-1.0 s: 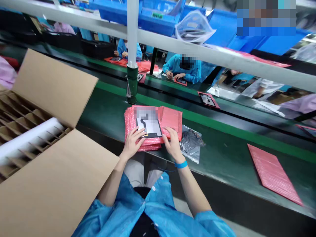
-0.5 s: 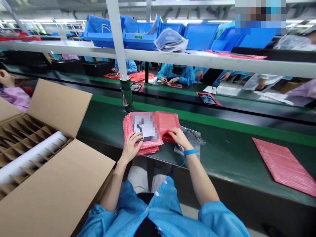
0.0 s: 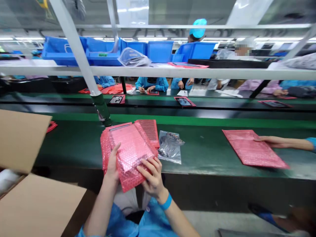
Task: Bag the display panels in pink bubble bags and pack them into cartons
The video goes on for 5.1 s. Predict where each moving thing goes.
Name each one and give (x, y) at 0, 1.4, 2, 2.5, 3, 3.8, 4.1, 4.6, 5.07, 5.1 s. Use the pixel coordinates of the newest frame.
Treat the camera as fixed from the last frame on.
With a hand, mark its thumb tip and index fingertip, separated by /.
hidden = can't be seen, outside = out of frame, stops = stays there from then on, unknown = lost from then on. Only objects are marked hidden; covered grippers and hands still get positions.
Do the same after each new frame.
pink bubble bag: (132, 153) (121, 144) (127, 156) stops
display panel: (131, 151) (155, 142) (122, 139) stops
black flex cable: hidden hidden hidden hidden hidden (166, 149) (156, 143) (118, 139) stops
left hand: (124, 143)/(130, 143) (117, 147)/(116, 140) (117, 158)/(120, 151) (118, 155)/(121, 152) (118, 155)/(121, 152) (117, 155)/(121, 152) (118, 155)/(122, 152) (117, 155)/(116, 146) stops
right hand: (140, 177)/(139, 167) (156, 157)/(156, 156) (150, 154)/(152, 160) (166, 148)/(172, 147) (169, 149)/(172, 149) (165, 152)/(171, 153) (153, 144)/(160, 148) (115, 147)/(125, 147) stops

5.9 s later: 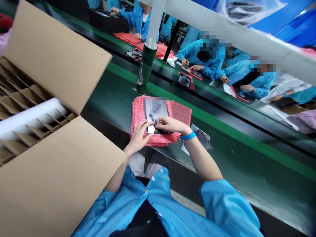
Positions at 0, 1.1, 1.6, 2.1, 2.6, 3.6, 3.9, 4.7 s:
pink bubble bag: (181, 115) (181, 115) (181, 115) (181, 115) (181, 115) (186, 125) (171, 126) (160, 112)
display panel: hidden hidden hidden hidden hidden (188, 127) (173, 130) (197, 180)
left hand: (152, 132)/(154, 123) (152, 132)/(156, 126) (153, 133)/(155, 127) (153, 133)/(155, 127) (153, 132)/(155, 126) (170, 129)/(177, 130) (169, 125)/(169, 123) (151, 102)/(148, 100)
right hand: (154, 127)/(159, 128) (174, 138)/(176, 129) (189, 144)/(194, 136) (189, 144)/(197, 138) (191, 140)/(192, 135) (215, 139)/(207, 134) (189, 152)/(197, 142) (222, 188)/(218, 185)

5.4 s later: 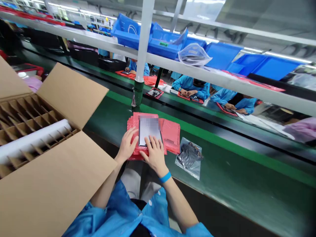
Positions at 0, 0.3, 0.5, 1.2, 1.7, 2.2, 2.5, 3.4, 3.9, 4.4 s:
black flex cable: hidden hidden hidden hidden (186, 160) (196, 156) (183, 148) (147, 129) stops
left hand: (137, 137)/(139, 130) (143, 146)/(147, 143) (144, 146)/(148, 144) (143, 146)/(147, 144) (142, 146)/(147, 144) (142, 146)/(147, 144) (143, 145)/(147, 145) (142, 145)/(145, 141) stops
right hand: (142, 149)/(145, 137) (176, 154)/(176, 149) (186, 162)/(190, 162) (187, 167)/(191, 172) (183, 162)/(190, 169) (195, 157)/(200, 162) (179, 147)/(181, 150) (146, 139)/(150, 141) stops

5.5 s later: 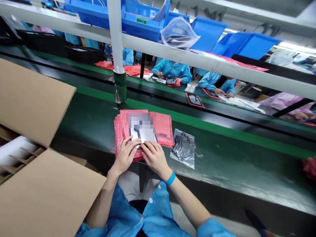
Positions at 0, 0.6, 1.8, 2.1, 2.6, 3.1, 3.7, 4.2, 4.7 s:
pink bubble bag: (162, 128) (162, 128) (152, 144) (155, 144) (155, 146) (142, 134) (141, 156) stops
display panel: hidden hidden (149, 146) (151, 148) (165, 164) (154, 148) (142, 130) (138, 134) (138, 134)
left hand: (135, 148)/(141, 143) (135, 148)/(139, 143) (144, 143)/(147, 141) (143, 140)/(149, 140) (137, 134)/(142, 132) (130, 123)/(123, 118) (125, 137)/(125, 127) (136, 153)/(139, 150) (136, 152)/(138, 151)
right hand: (143, 153)/(139, 146) (162, 145)/(164, 135) (170, 168)/(172, 158) (161, 170)/(157, 166) (176, 177)/(171, 176) unknown

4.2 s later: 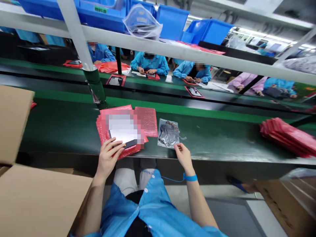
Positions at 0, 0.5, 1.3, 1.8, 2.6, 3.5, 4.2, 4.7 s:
black flex cable: hidden (176, 147) (156, 138) (122, 131) (115, 136) (123, 125) (117, 130) (117, 130)
left hand: (122, 148)/(125, 144) (122, 147)/(124, 146) (121, 147)/(122, 145) (120, 147)/(118, 141) (121, 147)/(117, 140) (119, 148)/(113, 138) unknown
right hand: (173, 143)/(173, 148) (171, 152)/(173, 145) (159, 140)/(158, 140) (120, 137)/(123, 130) (119, 144)/(123, 144) (115, 142)/(122, 141) (115, 144)/(124, 143) (116, 144)/(125, 142)

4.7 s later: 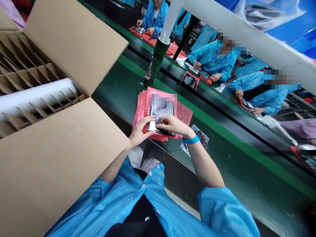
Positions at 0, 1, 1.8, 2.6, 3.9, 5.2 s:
pink bubble bag: (185, 115) (185, 115) (185, 115) (185, 115) (175, 122) (162, 114)
display panel: hidden hidden hidden hidden (179, 146) (198, 172)
left hand: (156, 131)/(156, 120) (157, 130)/(159, 122) (172, 155)/(180, 152) (174, 158)/(182, 157) (191, 116)/(188, 113) (170, 110)/(168, 101)
right hand: (155, 126)/(161, 128) (173, 134)/(180, 122) (186, 149)/(192, 143) (182, 129)/(179, 129) (185, 154)/(180, 148) (216, 181)/(211, 177)

